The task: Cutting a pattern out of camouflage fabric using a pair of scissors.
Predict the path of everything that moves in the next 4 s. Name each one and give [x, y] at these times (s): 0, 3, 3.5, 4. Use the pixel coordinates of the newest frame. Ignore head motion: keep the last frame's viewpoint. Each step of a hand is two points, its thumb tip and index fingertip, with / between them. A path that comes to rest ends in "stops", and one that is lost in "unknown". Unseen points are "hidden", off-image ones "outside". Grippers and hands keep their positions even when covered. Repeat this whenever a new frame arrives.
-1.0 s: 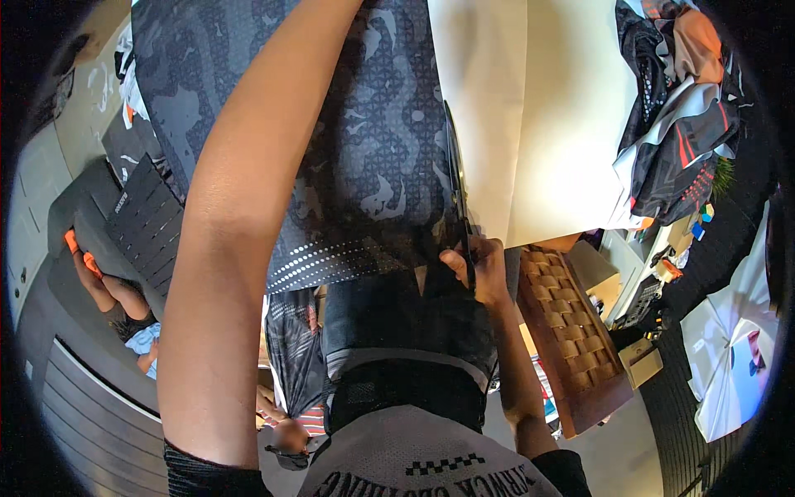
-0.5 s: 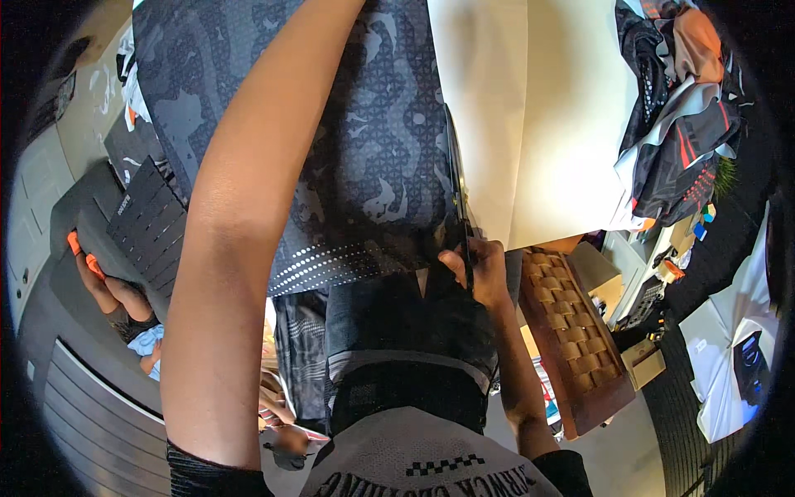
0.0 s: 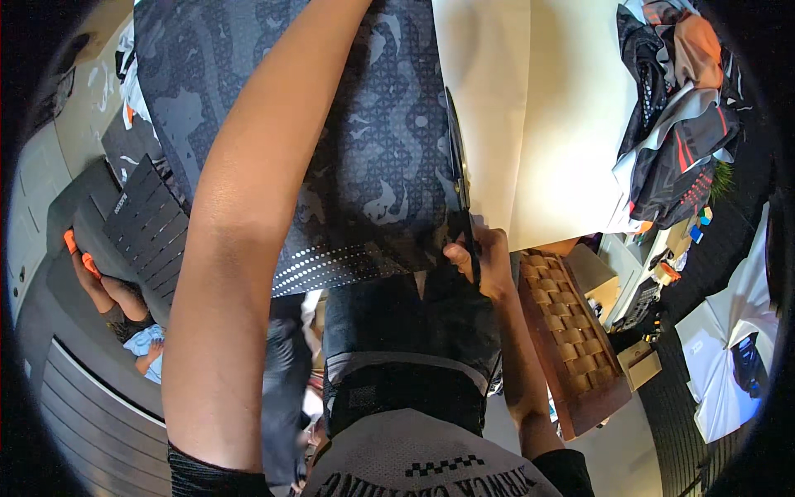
black tailor's scissors: [463, 195] [462, 179] stops
right hand: [444, 248]/[461, 256] [443, 232]/[460, 245] stops

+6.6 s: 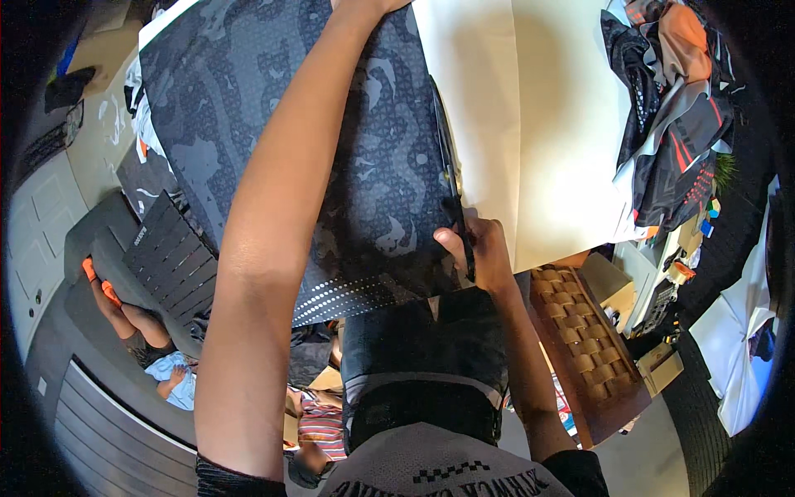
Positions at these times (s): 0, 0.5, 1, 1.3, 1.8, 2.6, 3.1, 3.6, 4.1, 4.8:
black tailor's scissors: [455, 184] [454, 183] [456, 171] [456, 170] [443, 176] [444, 175] [442, 173] [440, 175] [440, 158] [439, 152]
dark camouflage fabric: hidden hidden [333, 141] [321, 140] [316, 130] [314, 135] [313, 138] [310, 139] [305, 132] [305, 131]
right hand: [437, 233]/[459, 247] [437, 232]/[460, 247] [438, 229]/[464, 242] [433, 237]/[465, 247] [416, 243]/[452, 250] [412, 232]/[448, 242] [413, 229]/[448, 246] [411, 228]/[446, 243] [413, 222]/[448, 233] [407, 209]/[443, 226]

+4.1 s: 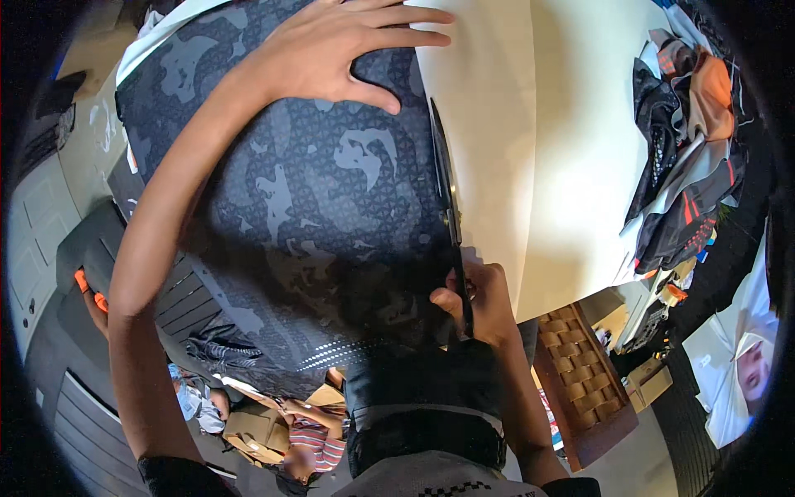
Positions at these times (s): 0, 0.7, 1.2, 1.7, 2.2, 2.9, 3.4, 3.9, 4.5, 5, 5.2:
black tailor's scissors: [453, 221] [453, 214] [450, 213] [449, 214] [448, 194] [448, 190] [445, 188] [444, 192] [436, 175] [437, 165] [437, 166]
dark camouflage fabric: [308, 193] [309, 191] [308, 191] [307, 185] [303, 182] [299, 183] [297, 183] [289, 189] [288, 180] [286, 165] [282, 162]
right hand: [426, 294]/[457, 297] [419, 279]/[453, 289] [419, 276]/[453, 292] [418, 281]/[454, 291] [415, 267]/[452, 276] [414, 258]/[451, 274] [416, 250]/[448, 269] [422, 241]/[446, 262] [419, 244]/[438, 255] [407, 233]/[436, 244] [408, 234]/[441, 251]

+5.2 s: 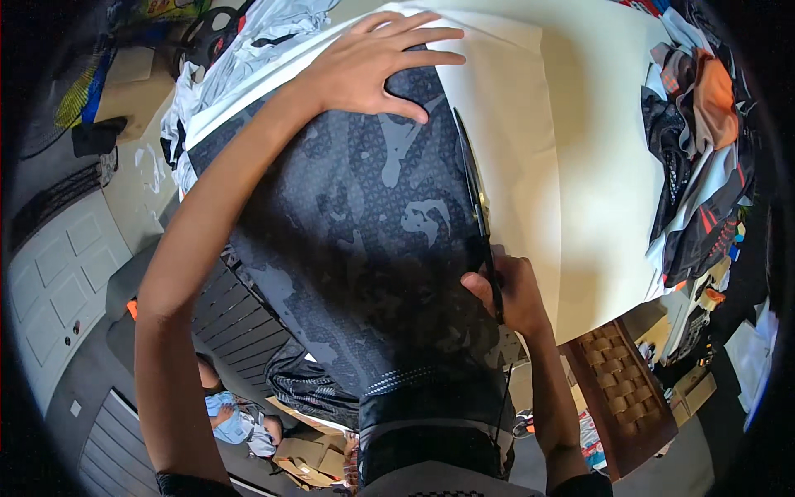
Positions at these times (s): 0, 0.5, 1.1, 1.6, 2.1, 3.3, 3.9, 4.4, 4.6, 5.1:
black tailor's scissors: [482, 221] [483, 219] [485, 219] [483, 218] [483, 198] [481, 199] [477, 184] stops
dark camouflage fabric: [356, 226] [357, 226] [357, 224] [356, 223] [356, 219] [356, 214] stops
right hand: [462, 280]/[489, 290] [462, 282]/[493, 290] [463, 277]/[492, 291] [464, 279]/[491, 292] [459, 261]/[489, 275] [458, 260]/[490, 276] [457, 247]/[485, 265] [452, 243]/[483, 260] stops

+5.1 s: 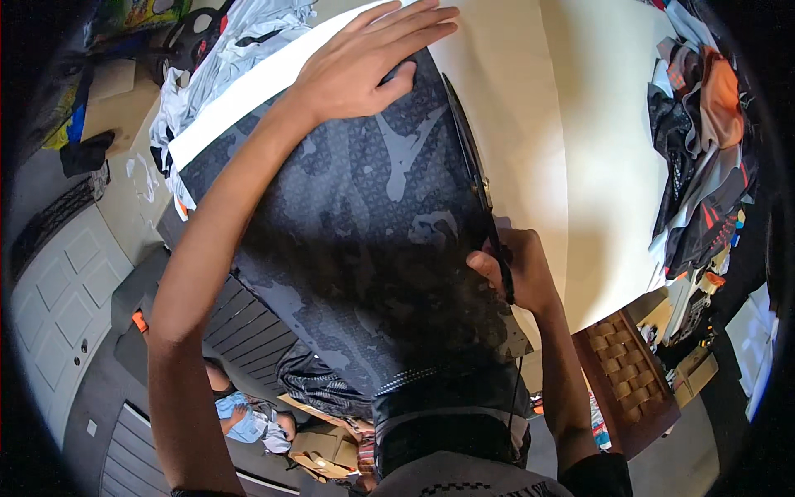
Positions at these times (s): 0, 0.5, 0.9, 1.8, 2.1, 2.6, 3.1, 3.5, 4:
black tailor's scissors: [483, 189] [479, 172] [480, 173] [479, 172] [479, 158] [478, 157] [476, 157] [474, 146] [478, 144]
left hand: [418, 74]/[453, 26] [407, 57]/[453, 21] [420, 69]/[450, 18] [401, 48]/[436, 5] [402, 49]/[442, 7] [401, 52]/[443, 20] [403, 51]/[443, 16] stops
right hand: [464, 253]/[495, 265] [458, 235]/[487, 250] [460, 233]/[491, 251] [458, 232]/[490, 247] [457, 221]/[486, 237] [454, 219]/[486, 235] [457, 217]/[486, 235] [455, 208]/[482, 227] [452, 199]/[484, 223]

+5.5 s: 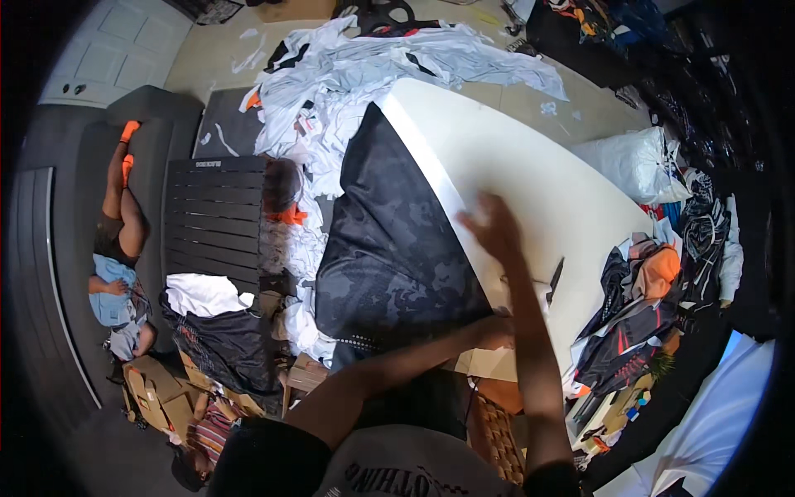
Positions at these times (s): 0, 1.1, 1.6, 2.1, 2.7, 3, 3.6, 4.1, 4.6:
dark camouflage fabric: [391, 248] [387, 303] [372, 293] [476, 223] [441, 224] [430, 213] [414, 237] [348, 234] [395, 241]
white fabric offcut: [528, 302] [502, 352] [502, 352] hidden hidden hidden hidden hidden hidden
left hand: [508, 340]/[509, 339] [316, 212]/[301, 195] [298, 122]/[300, 113] [543, 6]/outside [366, 290]/[364, 260] [336, 265]/[326, 250] [243, 284]/[239, 259] [232, 264]/[250, 248] [371, 364]/[351, 328]
right hand: [462, 217]/[476, 203] [485, 333]/[486, 340] [457, 339]/[460, 340] [573, 265]/[569, 259] [508, 316]/[518, 313] [462, 333]/[482, 329] [442, 250]/[434, 249] [483, 189]/[464, 187] [489, 171]/[482, 169]

